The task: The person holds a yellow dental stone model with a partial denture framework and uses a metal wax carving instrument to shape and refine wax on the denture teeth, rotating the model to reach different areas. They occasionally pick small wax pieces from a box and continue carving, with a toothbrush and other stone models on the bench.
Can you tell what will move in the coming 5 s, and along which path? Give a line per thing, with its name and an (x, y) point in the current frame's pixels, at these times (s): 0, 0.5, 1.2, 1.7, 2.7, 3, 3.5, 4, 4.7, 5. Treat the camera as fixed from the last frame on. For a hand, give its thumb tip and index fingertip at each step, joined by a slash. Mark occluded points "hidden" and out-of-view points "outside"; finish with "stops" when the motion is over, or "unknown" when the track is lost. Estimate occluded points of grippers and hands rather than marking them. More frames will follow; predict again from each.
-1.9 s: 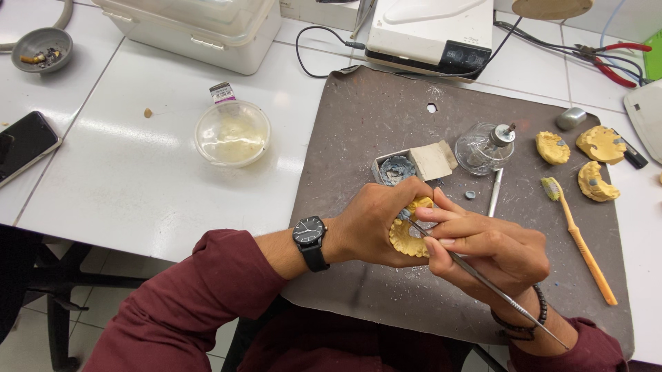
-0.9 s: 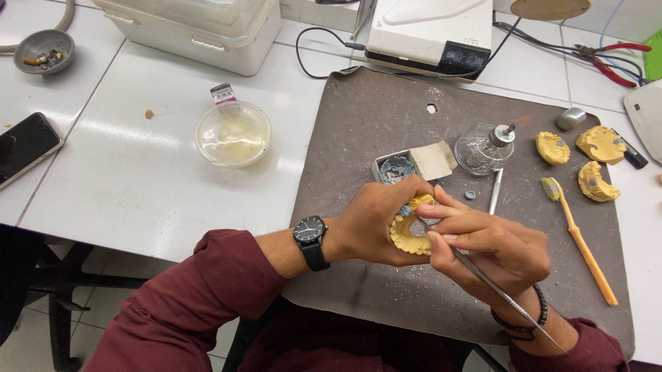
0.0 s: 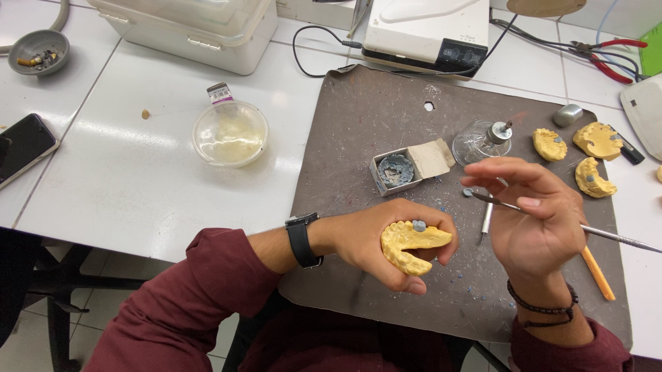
yellow horseshoe dental model with blue wax: (410, 243) (418, 221) (417, 223) (417, 223) (416, 223) (416, 223) (415, 224) (413, 225) (413, 226) (415, 234)
thin double-ended metal wax carver: (564, 221) (535, 250) (502, 278) (501, 276) (500, 272) (498, 270) (497, 269) (497, 270) (494, 275) (558, 258)
left hand: (421, 294)/(430, 263) (448, 277)/(442, 207) (447, 246)/(444, 199) (444, 243)/(440, 197) (447, 244)/(439, 199) (446, 245)/(438, 198) (444, 244)/(434, 200) (443, 247)/(436, 200) (442, 246)/(432, 203) (437, 273)/(436, 214)
right hand: (531, 198)/(493, 174) (475, 206)/(490, 202) (439, 229)/(456, 237) (437, 228)/(453, 234) (436, 225)/(451, 230) (436, 225)/(451, 231) (434, 226)/(448, 232) (434, 228)/(451, 236) (434, 231)/(452, 238) (509, 201)/(521, 214)

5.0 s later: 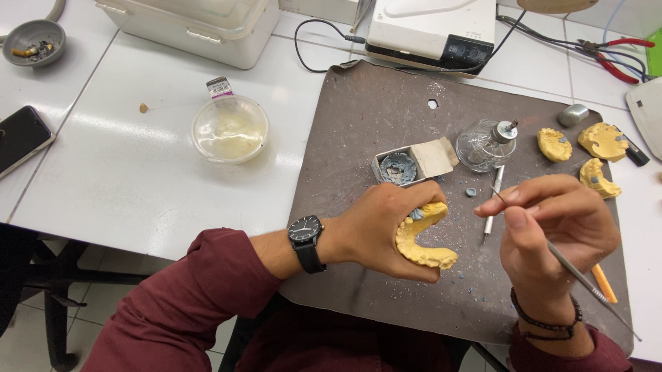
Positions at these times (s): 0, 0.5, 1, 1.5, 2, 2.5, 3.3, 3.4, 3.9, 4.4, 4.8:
yellow horseshoe dental model with blue wax: (418, 237) (415, 256) (420, 230) (419, 224) (418, 227) (422, 222) (419, 222) (418, 227) (415, 242) (420, 232) (419, 223)
thin double-ended metal wax carver: (565, 263) (583, 246) (531, 248) (507, 279) (507, 278) (531, 274) (526, 292) (545, 274) (570, 263) (542, 244) (577, 245)
left hand: (440, 277)/(440, 216) (415, 304)/(416, 271) (447, 283)/(432, 215) (449, 239)/(430, 203) (442, 236)/(428, 205) (442, 242)/(426, 196) (449, 263)/(420, 212) (451, 278)/(426, 233) (436, 298)/(430, 261) (434, 279)/(465, 218) (426, 268)/(453, 211)
right hand: (515, 205)/(526, 218) (541, 209)/(506, 171) (470, 212)/(479, 207) (441, 233)/(457, 235) (438, 233)/(453, 236) (472, 217)/(485, 219) (489, 224)/(469, 212) (525, 220)/(484, 207) (572, 213)/(485, 215) (487, 208)/(491, 190) (500, 212)/(503, 204)

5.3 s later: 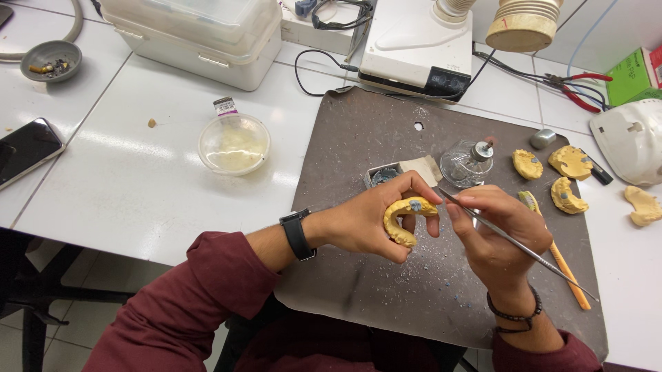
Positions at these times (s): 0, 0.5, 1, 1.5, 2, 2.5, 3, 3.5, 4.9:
yellow horseshoe dental model with blue wax: (401, 216) (403, 219) (411, 216) (394, 192) (396, 186) (396, 187) (392, 197) (393, 197) (393, 172)
thin double-ended metal wax carver: (517, 244) (530, 244) (537, 235) (506, 255) (491, 253) (532, 273) (611, 209) (580, 180) (504, 179)
craft knife with thick silver handle: (475, 218) (475, 218) (475, 218) (475, 218) (475, 218) (475, 218) (475, 218) (475, 218) (587, 152)
left hand: (405, 257)/(435, 204) (406, 262)/(443, 211) (408, 252)/(453, 213) (398, 226)/(425, 193) (419, 205)/(423, 183) (422, 206)/(423, 182) (412, 208)/(421, 189) (416, 209)/(418, 188) (418, 191)/(408, 163)
right hand: (450, 207)/(461, 196) (470, 206)/(475, 202) (480, 200)/(483, 195) (434, 210)/(443, 189) (449, 207)/(441, 192) (514, 223)/(467, 192) (590, 144)/(569, 152) (541, 146)/(541, 134) (560, 155)/(556, 161)

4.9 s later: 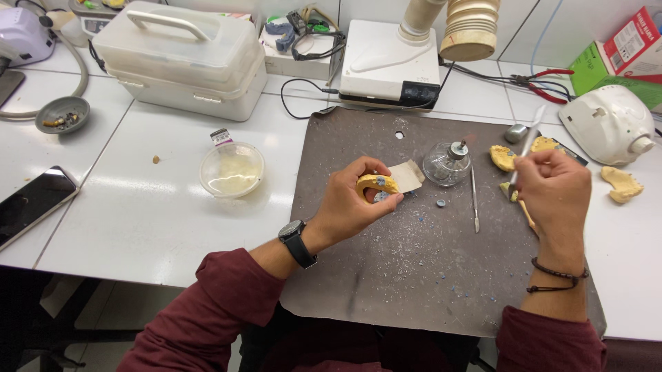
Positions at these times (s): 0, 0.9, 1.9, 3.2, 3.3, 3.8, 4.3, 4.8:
yellow horseshoe dental model with blue wax: (375, 185) (397, 190) (393, 195) (395, 203) stops
craft knife with thick silver handle: (525, 151) (490, 187) (474, 213) (464, 232) stops
left hand: (399, 199)/(387, 176) (380, 187)/(418, 172) (417, 215)/(403, 190) (411, 226)/(405, 204) stops
right hand: (519, 154)/(518, 159) (489, 173)/(472, 168) (439, 196)/(443, 184) (417, 214)/(428, 210) stops

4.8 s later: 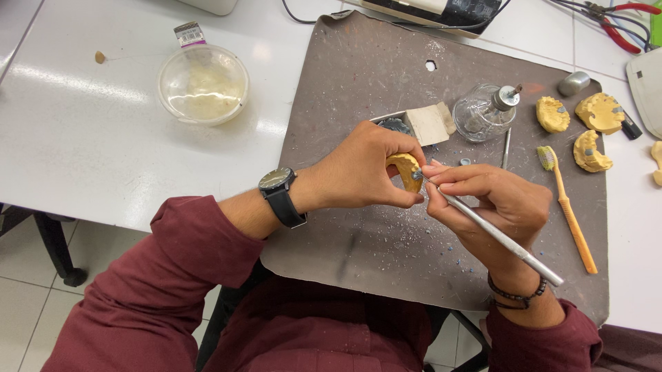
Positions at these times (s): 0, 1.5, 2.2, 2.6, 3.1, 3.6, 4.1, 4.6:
left hand: (419, 197)/(418, 173) (419, 195)/(416, 172) (420, 196)/(420, 173) (421, 197)/(421, 174) (419, 198)/(417, 175) (416, 205)/(416, 180) (413, 208)/(415, 182) (412, 210)/(412, 182)

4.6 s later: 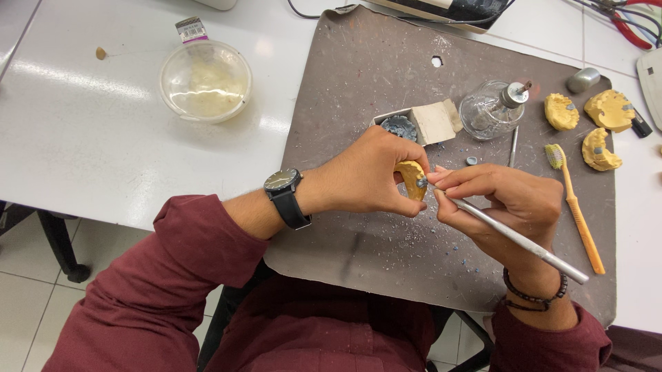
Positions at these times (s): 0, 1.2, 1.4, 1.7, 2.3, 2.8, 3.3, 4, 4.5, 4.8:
yellow horseshoe dental model with blue wax: (413, 179) (417, 174) (419, 162) (423, 163) (418, 166) (416, 166) (416, 168) (421, 172) (419, 178) (419, 179)
left hand: (420, 208)/(420, 180) (428, 203)/(425, 179) (442, 189)/(437, 165) (446, 187)/(450, 158) (441, 186)/(441, 159) (439, 190)/(440, 165) (437, 192)/(436, 168) (437, 196)/(439, 171) (428, 204)/(427, 181) (427, 205)/(429, 180)
right hand: (433, 192)/(448, 189) (444, 187)/(461, 188) (450, 182)/(468, 185) (452, 177)/(471, 183) (441, 178)/(460, 181) (441, 180)/(458, 183) (441, 181)/(460, 183) (448, 184)/(466, 189) (441, 194)/(459, 192) (441, 193)/(459, 192)

